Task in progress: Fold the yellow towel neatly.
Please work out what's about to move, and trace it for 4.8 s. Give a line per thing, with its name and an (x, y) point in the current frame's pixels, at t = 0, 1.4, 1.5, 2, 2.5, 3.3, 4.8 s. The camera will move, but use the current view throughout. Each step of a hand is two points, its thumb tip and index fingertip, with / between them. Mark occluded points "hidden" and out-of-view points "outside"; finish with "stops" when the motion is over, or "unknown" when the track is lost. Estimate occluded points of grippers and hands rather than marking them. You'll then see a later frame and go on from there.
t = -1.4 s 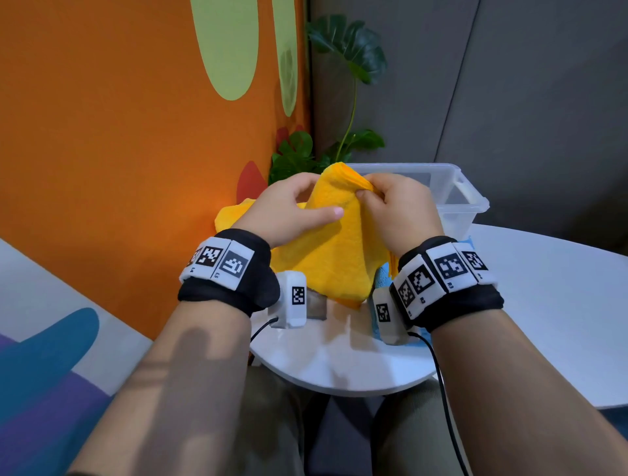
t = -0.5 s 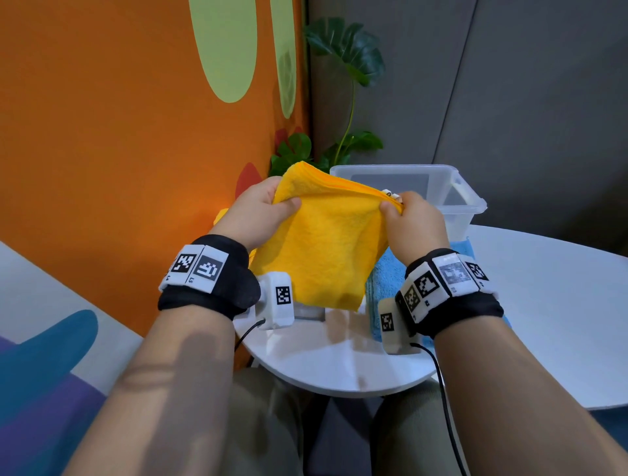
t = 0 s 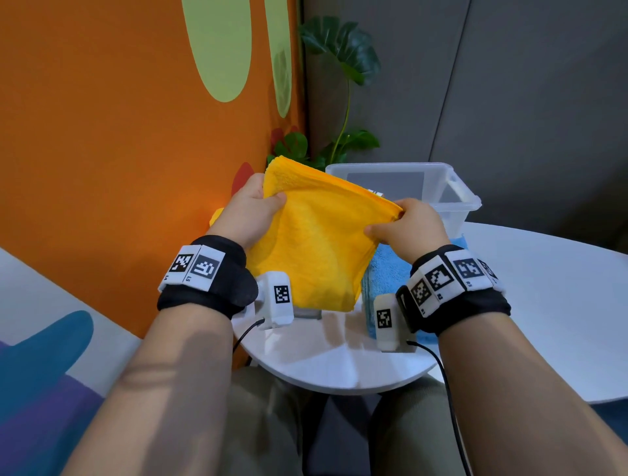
yellow towel: (319, 236) (397, 276) (397, 277) (396, 276) (405, 271) (437, 278) (438, 267)
left hand: (286, 187)/(287, 181) (357, 273)/(338, 272) (351, 269)/(338, 269) (343, 263)/(339, 261) (353, 246)/(350, 236) (392, 287)/(368, 251) (395, 290)/(382, 262)
right hand: (366, 227)/(378, 219) (434, 280)/(453, 287) (434, 280)/(451, 287) (426, 266)/(444, 283) (455, 261)/(439, 239) (496, 276)/(488, 268) (407, 286)/(440, 262)

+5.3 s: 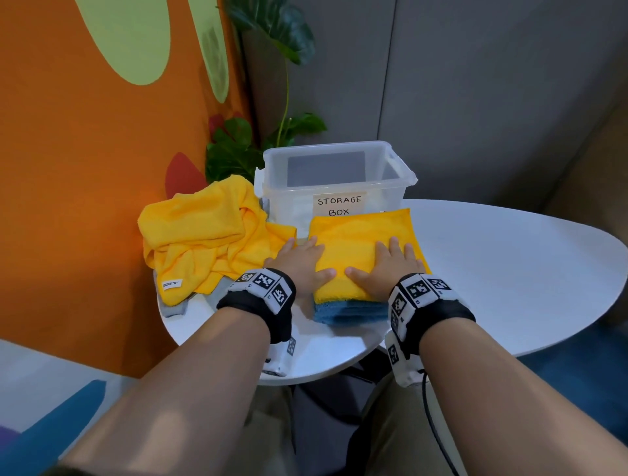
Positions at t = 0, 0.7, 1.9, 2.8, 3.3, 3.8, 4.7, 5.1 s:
yellow towel: (199, 222) (199, 222) (206, 212) (236, 197) (246, 164) (237, 196) (251, 222) (263, 213)
left hand: (334, 271)/(322, 245) (234, 270)/(211, 232) (200, 192)/(196, 209) (223, 147)/(231, 145) (161, 162)/(177, 160) (165, 154)/(177, 150) (223, 174)/(241, 164) (256, 217)/(248, 217)
right hand: (347, 267)/(380, 239) (265, 233)/(277, 219) (205, 220)/(216, 210) (264, 162)/(252, 134) (339, 115)/(362, 72) (306, 125)/(328, 100) (272, 160)/(270, 160) (286, 136)/(274, 133)

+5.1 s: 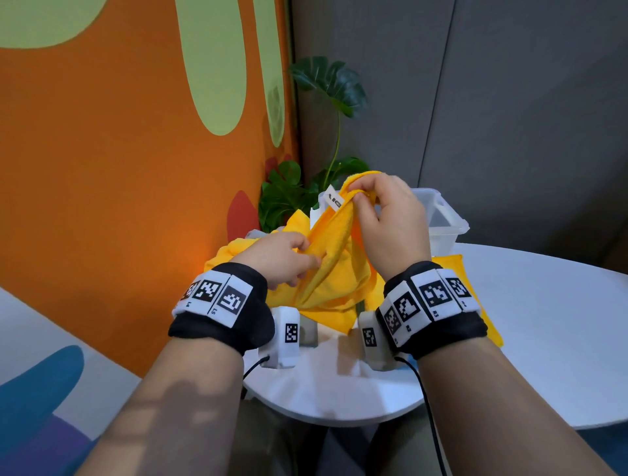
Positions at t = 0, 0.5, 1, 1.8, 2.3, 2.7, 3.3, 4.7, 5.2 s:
yellow towel: (334, 255) (320, 238) (319, 225) (328, 285) (329, 288) (327, 285) (310, 255) (277, 236) (279, 222)
left hand: (322, 257)/(315, 256) (270, 169)/(272, 165) (232, 110)/(236, 89) (327, 200)/(331, 186) (326, 199)/(323, 197) (326, 194)/(332, 191) (279, 137)/(279, 134) (122, 133)/(120, 128) (116, 156)/(117, 152)
right hand: (361, 190)/(350, 186) (393, 171)/(385, 168) (407, 119)/(395, 113) (341, 193)/(346, 177) (339, 198)/(331, 197) (336, 192)/(329, 189) (324, 246)/(332, 253) (384, 223)/(382, 223) (417, 184)/(410, 182)

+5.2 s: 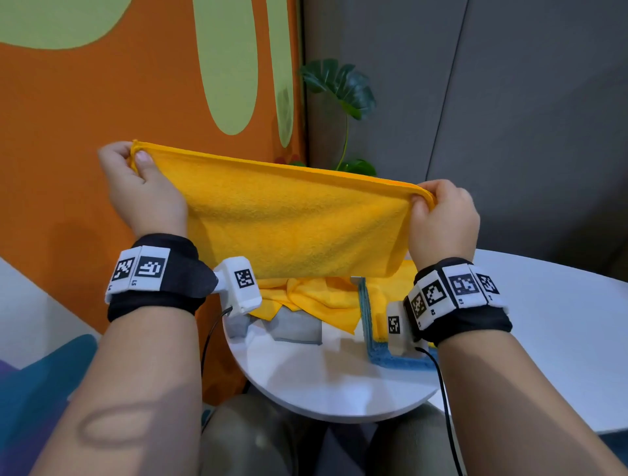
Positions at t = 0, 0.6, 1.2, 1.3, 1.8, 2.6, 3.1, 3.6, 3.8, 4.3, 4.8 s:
yellow towel: (289, 221) (303, 234) (309, 240) (309, 248) (327, 285) (330, 277) (337, 265) (341, 261) (343, 258) (351, 251) (359, 274)
left hand: (136, 153)/(138, 149) (156, 179)/(155, 169) (167, 192)/(166, 185) (170, 196)/(169, 190) (280, 214)/(277, 214) (329, 217)/(342, 222) (315, 263)/(312, 254) (306, 215)/(286, 203) (318, 203)/(290, 186) (295, 203)/(291, 188) (301, 233)/(293, 220)
right hand: (425, 188)/(418, 186) (434, 198)/(432, 188) (448, 189)/(444, 192) (442, 195)/(438, 197) (376, 213)/(375, 226) (338, 232)/(333, 224) (367, 219)/(353, 208) (395, 220)/(374, 211) (395, 241)/(386, 206) (404, 223)/(404, 222) (396, 227)/(396, 243)

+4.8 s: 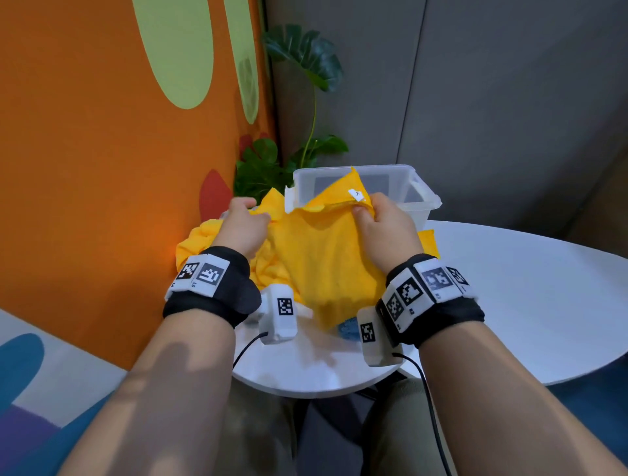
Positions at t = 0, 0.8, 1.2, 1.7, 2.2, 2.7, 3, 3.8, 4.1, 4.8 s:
yellow towel: (326, 250) (330, 257) (342, 271) (371, 270) (376, 267) (382, 263) (400, 270) (390, 269) stops
left hand: (264, 211)/(255, 198) (290, 227)/(292, 236) (308, 259)/(303, 240) (337, 272)/(329, 270) (337, 276)/(323, 269) (345, 250)/(334, 238) (360, 272)/(349, 247) (350, 254)/(341, 230) (362, 283)/(352, 260) (363, 286)/(351, 261)
right hand: (359, 199)/(361, 216) (386, 214)/(393, 211) (387, 248)/(374, 241) (407, 262)/(422, 270) (413, 271)/(428, 281) (428, 255)/(423, 226) (454, 268)/(441, 247) (435, 250)/(437, 238) (392, 270)/(414, 258) (386, 278)/(418, 259)

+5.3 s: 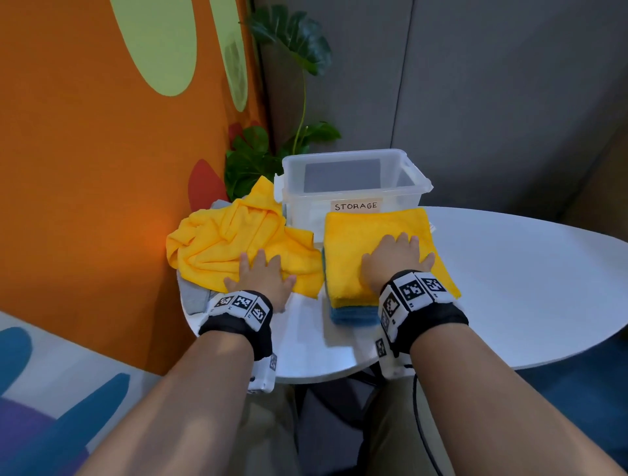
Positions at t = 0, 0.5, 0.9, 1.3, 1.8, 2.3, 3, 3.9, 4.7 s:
yellow towel: (243, 240) (243, 240) (234, 240) (242, 238) (250, 233) (263, 220) (245, 212) (263, 250) (266, 250)
left hand: (293, 274)/(278, 257) (266, 282)/(250, 292) (261, 297)/(248, 304) (233, 225)/(234, 214) (230, 197)/(228, 200) (202, 166)/(210, 168) (136, 163)/(151, 151) (283, 194)/(274, 189) (249, 201)/(283, 190)
right hand: (374, 254)/(387, 240) (282, 244)/(281, 239) (256, 261)/(260, 261) (270, 215)/(251, 201) (276, 189)/(258, 180) (346, 173)/(325, 159) (364, 195)/(348, 166) (289, 179)/(290, 155) (285, 190)/(290, 159)

